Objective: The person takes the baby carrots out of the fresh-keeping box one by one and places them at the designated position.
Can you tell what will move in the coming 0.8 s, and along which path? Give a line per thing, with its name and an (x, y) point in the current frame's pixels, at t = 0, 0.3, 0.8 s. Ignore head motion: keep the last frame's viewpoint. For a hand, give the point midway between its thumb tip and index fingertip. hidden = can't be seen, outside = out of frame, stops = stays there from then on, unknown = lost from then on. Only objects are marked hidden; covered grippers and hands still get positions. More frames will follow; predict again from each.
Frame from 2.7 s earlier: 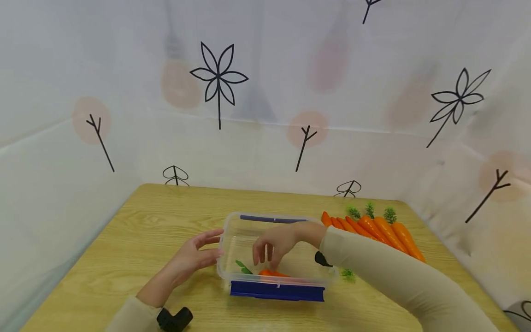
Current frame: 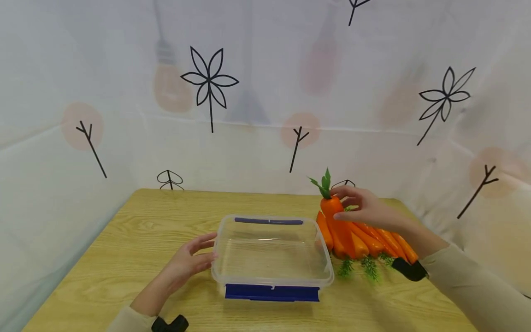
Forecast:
orange toy carrot with green leaves: (339, 224) (368, 225) hidden
right hand: (339, 207) (371, 205) unknown

